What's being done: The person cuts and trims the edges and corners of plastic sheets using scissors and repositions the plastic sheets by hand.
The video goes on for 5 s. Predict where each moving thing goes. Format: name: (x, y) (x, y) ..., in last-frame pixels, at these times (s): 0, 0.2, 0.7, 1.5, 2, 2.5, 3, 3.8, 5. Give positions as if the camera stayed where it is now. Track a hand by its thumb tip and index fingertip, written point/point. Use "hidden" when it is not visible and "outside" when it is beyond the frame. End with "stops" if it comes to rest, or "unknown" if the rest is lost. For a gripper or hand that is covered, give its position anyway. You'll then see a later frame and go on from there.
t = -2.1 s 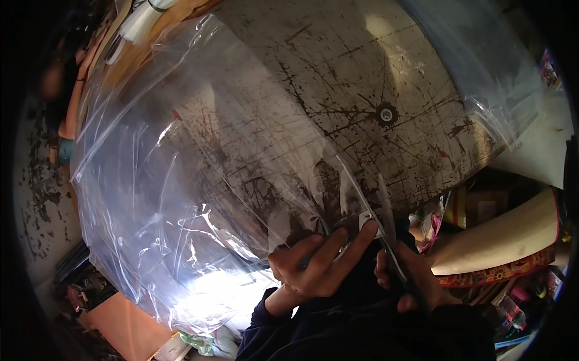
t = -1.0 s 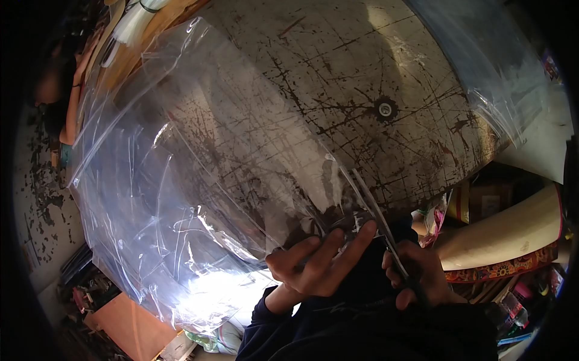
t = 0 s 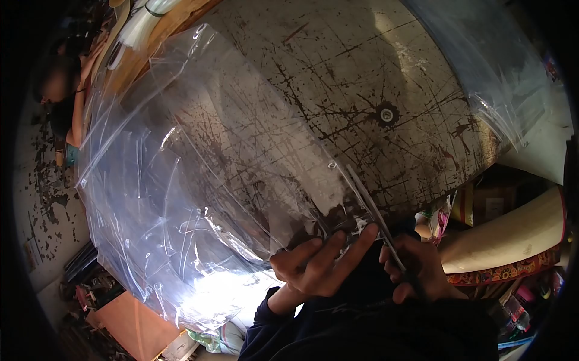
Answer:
black-handled scissors: (385, 236) (395, 230) (439, 126) (440, 130) stops
clear plastic sheet: (228, 170) (224, 171) (220, 178) (215, 173) (214, 158) (216, 159) (213, 166) (205, 174) (214, 259)
left hand: (363, 242)/(368, 232) (351, 242)/(356, 226) (327, 264)/(333, 243) (337, 260)/(334, 245) (339, 267)/(339, 247) (343, 276)/(339, 253) (337, 270)/(338, 254) (331, 270)/(337, 250) (324, 323)/(295, 324)
right hand: (385, 310)/(382, 258) (397, 302)/(400, 246) (438, 186)/(465, 153) (345, 273)/(344, 259) (401, 164)/(393, 150) (520, 59)/(519, 43) (361, 238)/(351, 236) (350, 260)/(351, 257) (347, 85)/(341, 82)

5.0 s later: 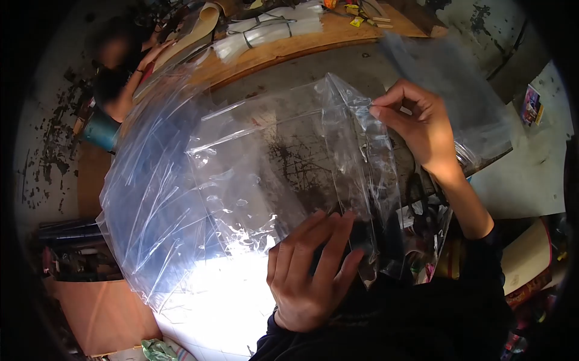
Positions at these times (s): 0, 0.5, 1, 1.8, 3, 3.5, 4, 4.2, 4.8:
black-handled scissors: (420, 155) (420, 155) (420, 155) (420, 155) (408, 228) (400, 220) stops
clear plastic sheet: (297, 179) outside (276, 174) (277, 172) (289, 174) (286, 180) (288, 181) stops
left hand: (355, 247)/(347, 217) (330, 276)/(324, 263) (358, 253)/(357, 214) (365, 237)/(363, 214) (367, 224)/(373, 207) (371, 228)/(375, 210) stops

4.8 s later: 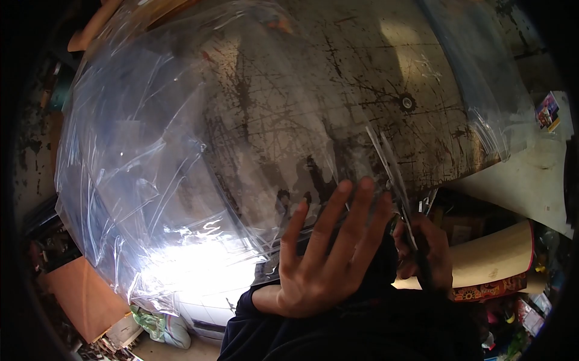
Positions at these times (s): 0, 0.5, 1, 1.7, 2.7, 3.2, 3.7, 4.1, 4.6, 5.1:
black-handled scissors: (405, 211) (429, 198) (440, 135) (432, 128) stops
clear plastic sheet: (253, 149) (254, 147) (240, 143) (235, 144) (232, 129) (225, 129) (222, 129) (219, 129) (247, 140) (342, 118)
left hand: (370, 222)/(381, 205) (366, 223)/(376, 208) (344, 241)/(358, 223) (352, 250)/(351, 222) (356, 240)/(356, 213) (355, 236)/(361, 211) unknown
right hand: (395, 286)/(395, 228) (398, 258)/(416, 206) (442, 184)/(457, 154) (382, 241)/(378, 231) outside outside unknown

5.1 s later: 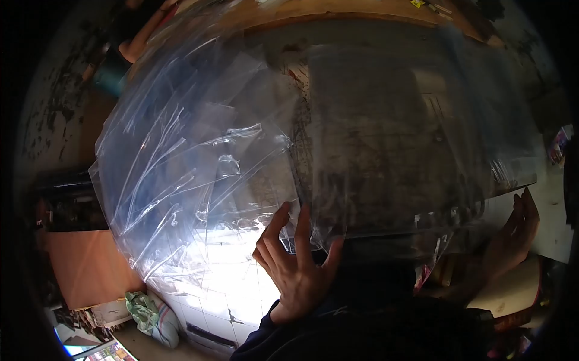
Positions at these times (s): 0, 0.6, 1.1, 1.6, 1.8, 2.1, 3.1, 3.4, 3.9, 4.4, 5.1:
clear plastic sheet: (398, 144) (397, 139) (400, 140) (420, 134) (425, 134) (423, 145) (415, 153) (464, 150) hidden (514, 108) (503, 104)
left hand: (336, 236)/(302, 208) (372, 245)/(380, 237) (388, 254)/(376, 239) (381, 266)/(380, 250) (394, 263)/(391, 265) (400, 259)/(403, 258) (371, 263)/(355, 268) (359, 293)/(356, 289) (355, 294)/(363, 289) (256, 220)/(239, 190) (189, 185)/(171, 149)
right hand: (517, 206)/(520, 191) (381, 218)/(377, 204) (405, 195)/(386, 197) (417, 189)/(401, 189) (412, 194)/(403, 174) (402, 208)/(402, 180) (368, 277)/(382, 231) (463, 245)/(479, 211) unknown

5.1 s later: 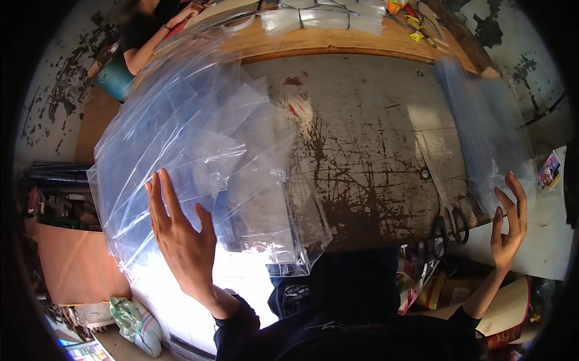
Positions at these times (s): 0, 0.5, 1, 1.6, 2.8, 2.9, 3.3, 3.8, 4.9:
clear plastic sheet: hidden hidden (173, 163) (182, 160) (311, 167) (340, 160) (356, 156) (358, 157) (363, 164)
left hand: (187, 203)/(173, 167) (175, 196)/(169, 174) (210, 268)/(171, 206) (137, 118)/(140, 123) (324, 273)/(336, 274) (347, 248)/(390, 223) (359, 245)/(387, 219) (364, 245)/(385, 221) (373, 282)/(375, 279)
right hand: (503, 211)/(498, 191) (464, 220)/(456, 203) (387, 230)/(382, 214) (380, 229)/(379, 206) (429, 197)/(440, 182) (437, 196)/(444, 189) (444, 194)/(443, 195) (435, 195)/(438, 194) (357, 227)/(355, 206)

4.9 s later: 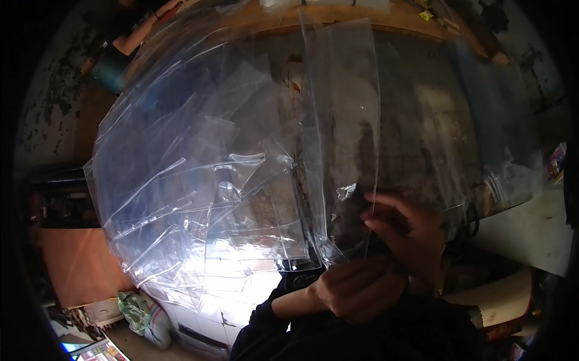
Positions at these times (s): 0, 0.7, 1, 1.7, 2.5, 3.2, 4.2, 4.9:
clear plastic sheet: (380, 149) (384, 157) (387, 157) (383, 153) (383, 153) (301, 168) (378, 166) (390, 160)
left hand: (391, 277)/(394, 274) (348, 263)/(348, 232) (350, 260)/(362, 235) (355, 258)/(362, 234) (358, 258)/(365, 233) (287, 283)/(194, 346) (393, 250)/(389, 242) (421, 246)/(440, 234)
right hand: (375, 219)/(372, 195) (378, 214)/(371, 198) (379, 212)/(371, 199) (383, 196)/(391, 174) (370, 192)/(376, 179) (419, 226)/(425, 238) (418, 238)/(423, 216) (450, 264)/(455, 241)

